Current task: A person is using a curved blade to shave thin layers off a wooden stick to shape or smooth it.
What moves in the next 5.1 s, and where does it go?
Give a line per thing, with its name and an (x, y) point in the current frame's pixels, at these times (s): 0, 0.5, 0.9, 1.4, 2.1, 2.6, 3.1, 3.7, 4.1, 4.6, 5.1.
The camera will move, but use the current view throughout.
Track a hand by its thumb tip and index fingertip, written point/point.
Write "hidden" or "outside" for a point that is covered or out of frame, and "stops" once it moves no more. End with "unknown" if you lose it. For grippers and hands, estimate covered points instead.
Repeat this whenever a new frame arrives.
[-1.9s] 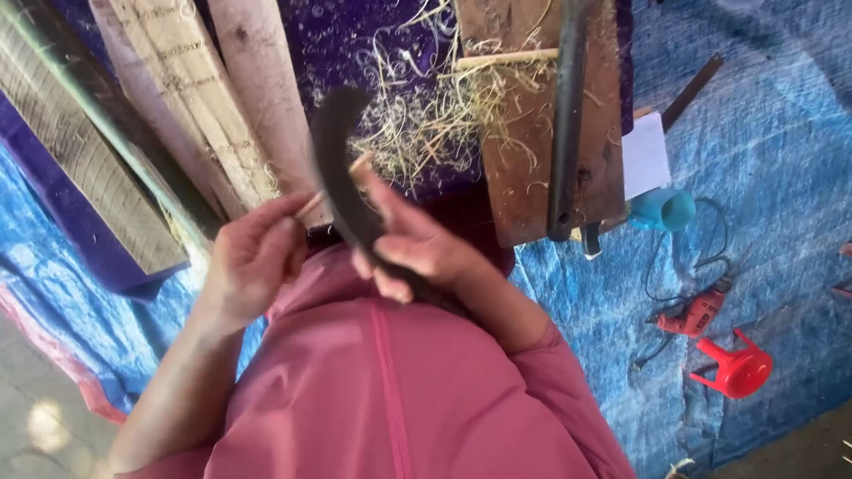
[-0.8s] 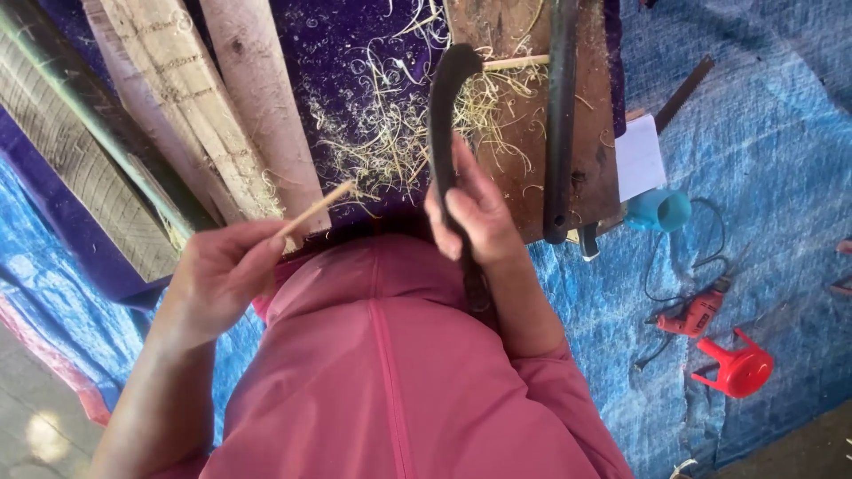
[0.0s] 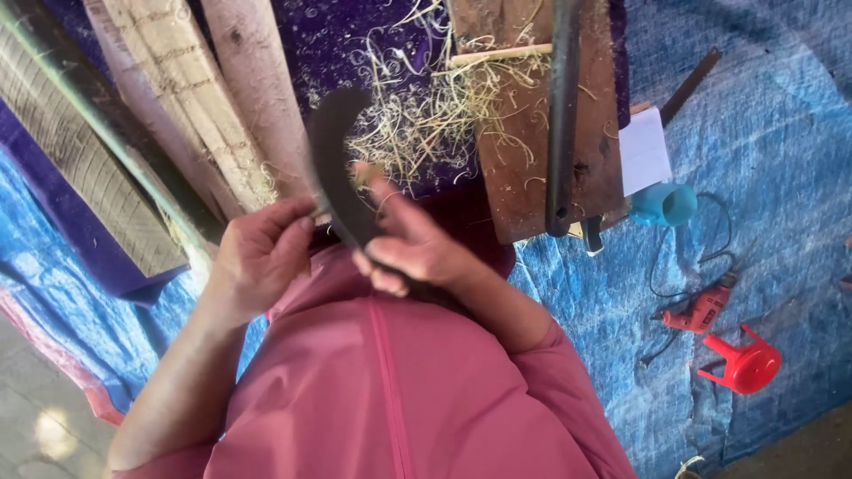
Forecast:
dark curved billhook knife: (346, 206) (331, 211) (395, 179) (333, 200) (422, 168) (335, 203) (334, 206) (327, 204) (311, 216) (312, 216) (325, 206)
thin bamboo stick: (318, 210) (347, 194) (329, 191) (350, 191) (323, 194) (342, 172) (354, 188) (339, 186) (331, 188) (334, 193) (345, 190)
left hand: (305, 228)/(320, 205) (326, 212)/(340, 203) (294, 220)/(321, 211) (320, 221)/(339, 234) (295, 227)/(315, 211) (299, 210)/(325, 190) (316, 219)/(339, 225) (291, 218)/(316, 205) (309, 202)/(331, 194) (309, 214)/(326, 200) (321, 209)/(330, 210)
right hand: (373, 248)/(359, 163) (361, 254)/(339, 173) (405, 212)/(396, 136) (359, 242)/(334, 191) (425, 194)/(422, 127) (362, 244)/(367, 151) (360, 247)/(340, 182) (356, 249)/(338, 181) (344, 257)/(320, 174) (344, 257)/(319, 177) (356, 246)/(337, 169)

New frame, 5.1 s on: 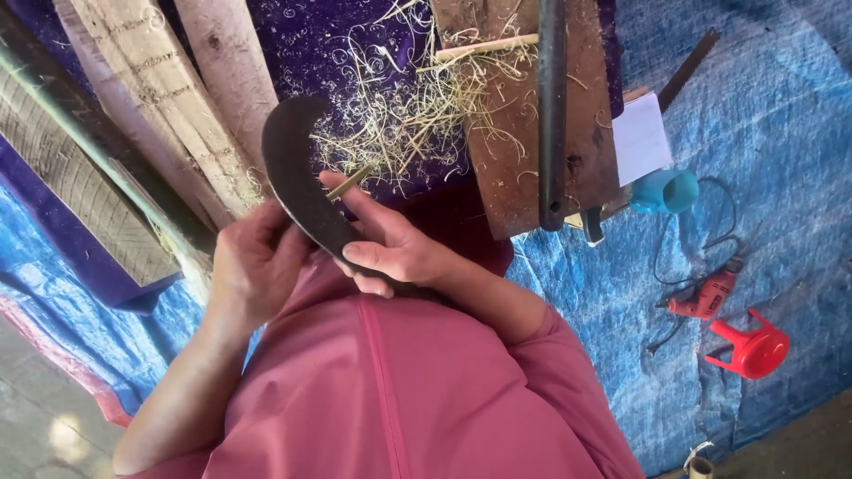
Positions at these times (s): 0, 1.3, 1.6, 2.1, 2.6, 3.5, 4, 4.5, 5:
dark curved billhook knife: (313, 213) (336, 215) (329, 217) (307, 238) (463, 165) (346, 178) (314, 212) (318, 218) (325, 225)
thin bamboo stick: (333, 196) (313, 215) (346, 201) (318, 204) (215, 238) (283, 210) (325, 185) (330, 189) (298, 226)
left hand: (309, 217)/(319, 216) (299, 228)/(307, 203) (306, 230)/(318, 213) (288, 234)/(294, 216) (187, 267)/(192, 250) (264, 224)/(282, 211) (280, 219)/(293, 203) (289, 222)/(299, 208) (282, 236)/(294, 223)
right hand: (346, 252)/(323, 175) (363, 257)/(338, 168) (352, 251)/(321, 219) (342, 281)/(311, 191) (461, 168)/(453, 106) (366, 216)/(345, 147) (345, 248)/(340, 151) (345, 260)/(340, 158) (350, 268)/(323, 182)

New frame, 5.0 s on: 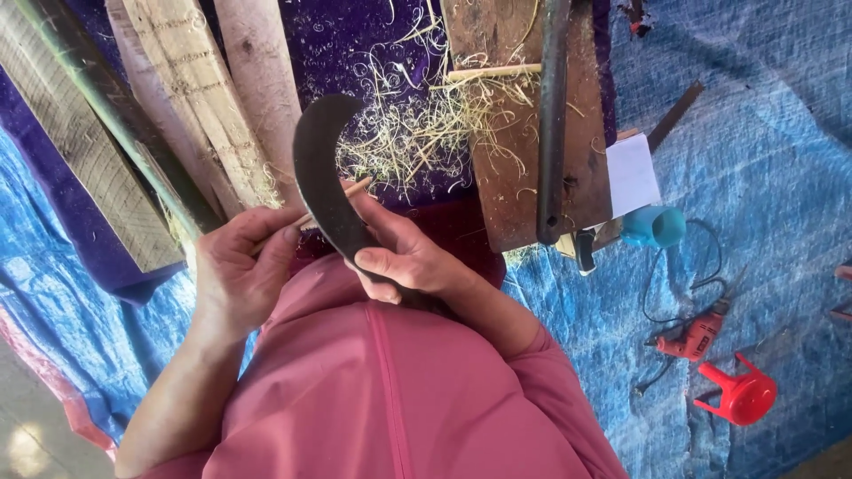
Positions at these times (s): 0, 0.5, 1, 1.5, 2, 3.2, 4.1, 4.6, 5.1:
dark curved billhook knife: (334, 217) (334, 223) (361, 196) (324, 220) (418, 175) (406, 181) (414, 170) (363, 191) (430, 164)
thin bamboo stick: (307, 217) (302, 221) (325, 211) (335, 189) (301, 211) (342, 138) (382, 167) (387, 168) (327, 177)
left hand: (292, 225)/(304, 213) (290, 230)/(294, 213) (305, 222)/(325, 219) (307, 206)/(328, 229) (262, 237)/(287, 239) (348, 144)/(354, 130) (347, 196)/(368, 183) (338, 200)/(369, 190) (269, 220)/(305, 191)
right hand: (355, 260)/(336, 176) (353, 265)/(332, 178) (375, 231)/(348, 178) (351, 263)/(325, 178) (420, 196)/(410, 129) (427, 202)/(373, 152) (429, 197)/(410, 121) (382, 228)/(353, 183) (432, 193)/(418, 136)

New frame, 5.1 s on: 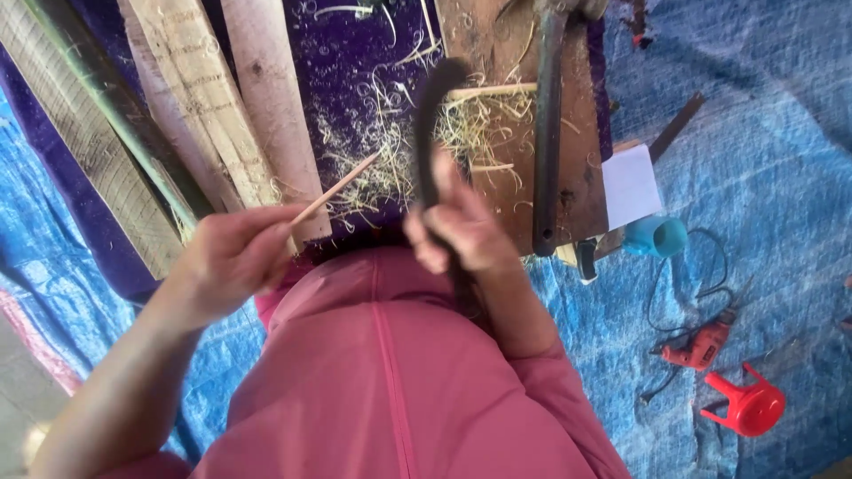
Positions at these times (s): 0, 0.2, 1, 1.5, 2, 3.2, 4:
dark curved billhook knife: (426, 180) (335, 216) (347, 206) (350, 209) (369, 196) (334, 224) (347, 215)
thin bamboo stick: (329, 194) (366, 183) (373, 178) (373, 184) (345, 208) (364, 191) (366, 189)
left hand: (275, 237)/(308, 208) (329, 211)/(343, 238) (328, 205)/(351, 220) (330, 210)/(351, 227) (318, 226)/(350, 214) (335, 210)/(331, 246) (326, 213)/(338, 229)
right hand: (428, 207)/(415, 153) (361, 254)/(345, 175) (370, 242)/(360, 168) (373, 243)/(351, 175) (388, 226)/(368, 179) (360, 269)/(350, 182) (370, 255)/(351, 178)

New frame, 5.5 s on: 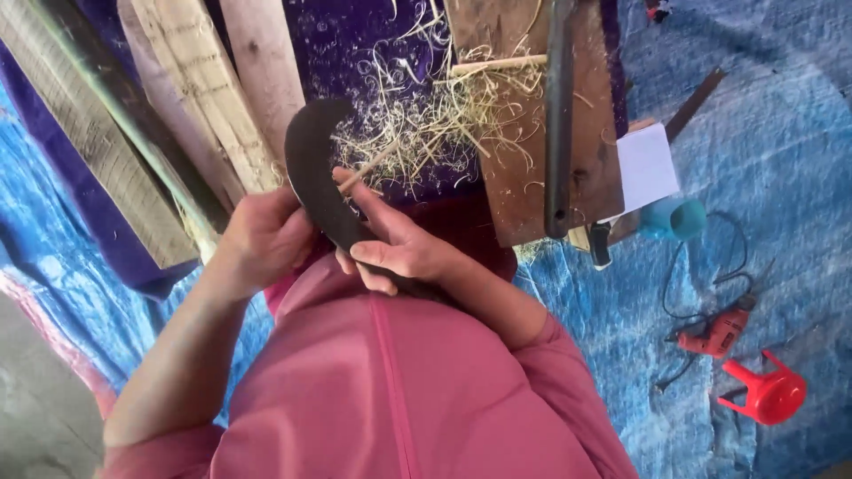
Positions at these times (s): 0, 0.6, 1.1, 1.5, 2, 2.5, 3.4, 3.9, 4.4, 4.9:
dark curved billhook knife: (329, 213) (373, 214) (362, 198) (359, 206) (350, 213) (365, 205) (355, 206) (446, 160) (433, 159) (416, 160)
thin bamboo stick: (351, 182) (391, 180) (378, 163) (383, 165) (364, 170) (375, 160) (380, 177) (331, 213) (282, 149) (347, 133)
left hand: (315, 207)/(331, 224) (365, 194)/(382, 189) (354, 184)/(371, 174) (352, 185)/(358, 209) (330, 199)/(341, 219) (340, 205)/(346, 216) (343, 197)/(361, 205) (286, 246)/(309, 248) (259, 186)/(275, 180) (316, 157)/(319, 151)
right hand: (352, 255)/(334, 170) (383, 242)/(372, 166) (377, 230)/(360, 149) (376, 239)/(350, 166) (371, 251)/(347, 172) (386, 240)/(368, 162) (378, 244)/(358, 165) (443, 179)/(437, 122) (433, 166)/(427, 112) (419, 165)/(411, 113)

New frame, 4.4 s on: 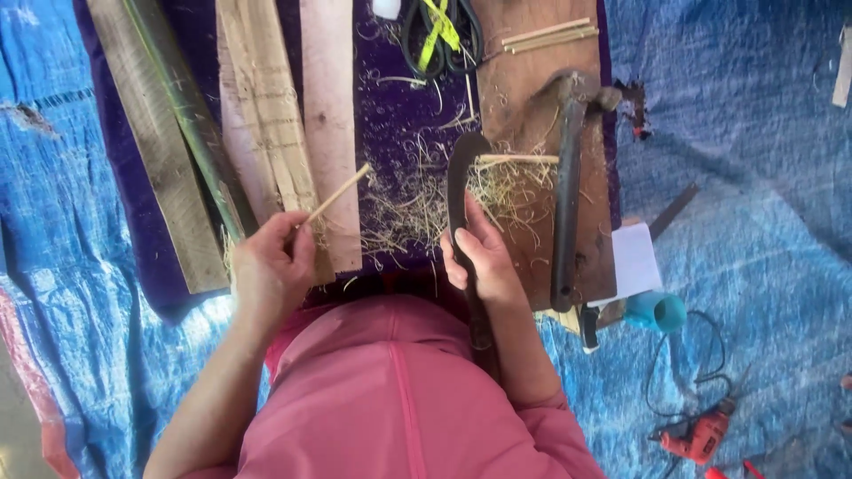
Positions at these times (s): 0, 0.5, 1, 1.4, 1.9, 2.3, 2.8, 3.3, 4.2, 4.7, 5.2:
dark curved billhook knife: (457, 226) (441, 225) (437, 229) (394, 233) (390, 239) (378, 247) (435, 228) (427, 232) stops
thin bamboo stick: (330, 200) (386, 194) (387, 210) (409, 207) (411, 220) (399, 223) (380, 221) (385, 207) stops
left hand: (304, 228)/(318, 225) (355, 211)/(359, 206) (367, 226)/(381, 217) (364, 237)/(388, 230) (368, 242)/(391, 244) (365, 244)/(389, 242) (340, 242)/(358, 228) (351, 220)/(367, 216) (352, 230)/(366, 213) (350, 231)/(369, 216) (353, 229)/(379, 220)
right hand: (457, 232)/(456, 187) (444, 229)/(441, 186) (443, 248)/(435, 189) (406, 259)/(401, 204) (404, 268)/(391, 211) (392, 281)/(385, 213) (438, 245)/(447, 186) (429, 246)/(424, 200) (427, 245)/(420, 201) (427, 246)/(419, 200) (425, 242)/(417, 194)

